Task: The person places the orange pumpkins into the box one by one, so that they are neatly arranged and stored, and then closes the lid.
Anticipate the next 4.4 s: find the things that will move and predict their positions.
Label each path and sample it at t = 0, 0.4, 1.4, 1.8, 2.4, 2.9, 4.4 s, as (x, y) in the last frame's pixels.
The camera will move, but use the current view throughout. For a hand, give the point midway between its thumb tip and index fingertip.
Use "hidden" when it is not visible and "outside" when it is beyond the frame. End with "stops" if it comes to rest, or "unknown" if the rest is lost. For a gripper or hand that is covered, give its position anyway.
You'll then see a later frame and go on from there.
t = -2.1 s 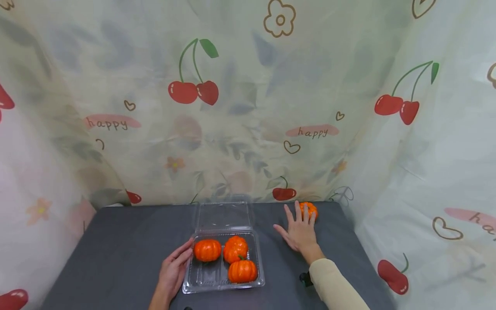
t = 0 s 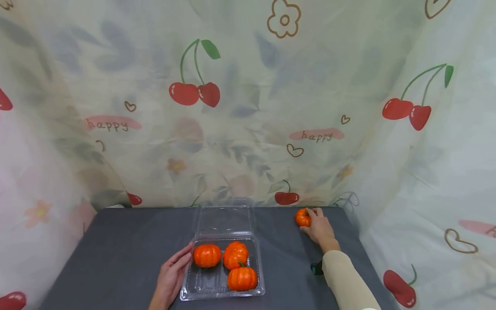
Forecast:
small orange pumpkin: (304, 218) (300, 222) (291, 234) (287, 239) (280, 243) (279, 237) (244, 234)
right hand: (302, 214) (298, 219) (289, 232) (285, 236) (278, 238) (274, 230) (246, 232)

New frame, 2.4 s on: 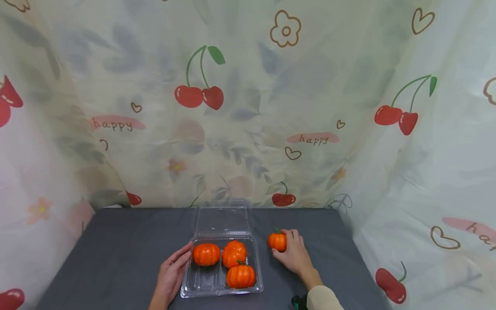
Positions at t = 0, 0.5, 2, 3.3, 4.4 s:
small orange pumpkin: (277, 242) (277, 236) (245, 232) (213, 261) (209, 275)
right hand: (276, 237) (272, 230) (246, 230) (218, 256) (212, 268)

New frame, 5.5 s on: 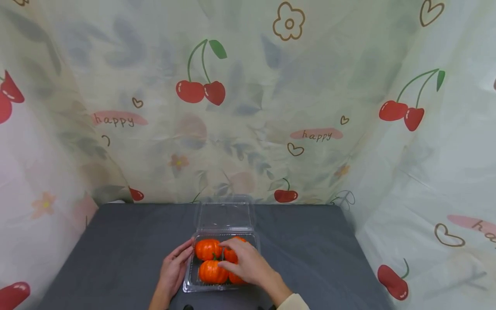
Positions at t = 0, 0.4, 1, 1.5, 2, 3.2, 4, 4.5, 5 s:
right hand: (220, 251) (234, 234) (252, 224) (256, 221) (255, 222) (255, 222) (254, 219) (257, 217) (258, 218)

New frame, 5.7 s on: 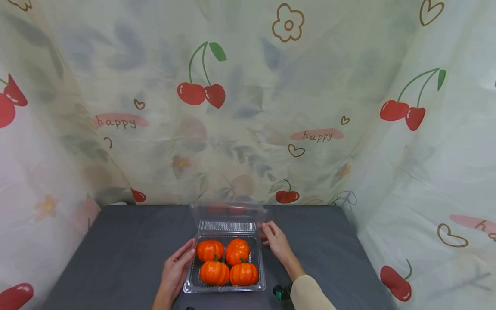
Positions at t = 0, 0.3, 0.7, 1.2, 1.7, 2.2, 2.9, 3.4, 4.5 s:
small orange pumpkin: (214, 273) (214, 273) (214, 273) (214, 273) (214, 273) (214, 273) (214, 272) (217, 266) (224, 245)
clear plastic box with hinged lid: (225, 253) (225, 254) (224, 255) (224, 257) (225, 258) (225, 260) (226, 261) (228, 255) (235, 236)
left hand: (196, 240) (196, 240) (195, 239) (194, 238) (192, 239) (193, 239) (195, 239) (197, 240) (204, 247)
right hand: (261, 224) (261, 225) (262, 226) (263, 228) (261, 231) (260, 235) (260, 249) (265, 257) (268, 241)

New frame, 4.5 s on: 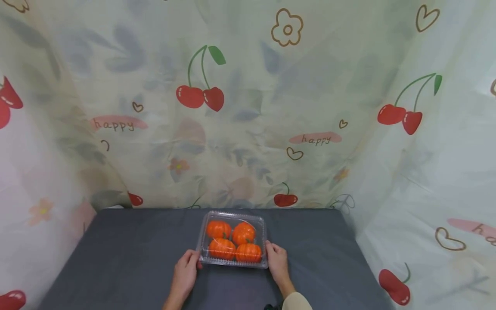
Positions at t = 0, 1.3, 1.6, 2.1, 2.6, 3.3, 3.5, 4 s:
left hand: (202, 251) (204, 259) (204, 260) (204, 261) (203, 261) (204, 260) (204, 258) (196, 249)
right hand: (267, 244) (268, 249) (266, 259) (265, 258) (265, 258) (265, 257) (265, 256) (268, 250)

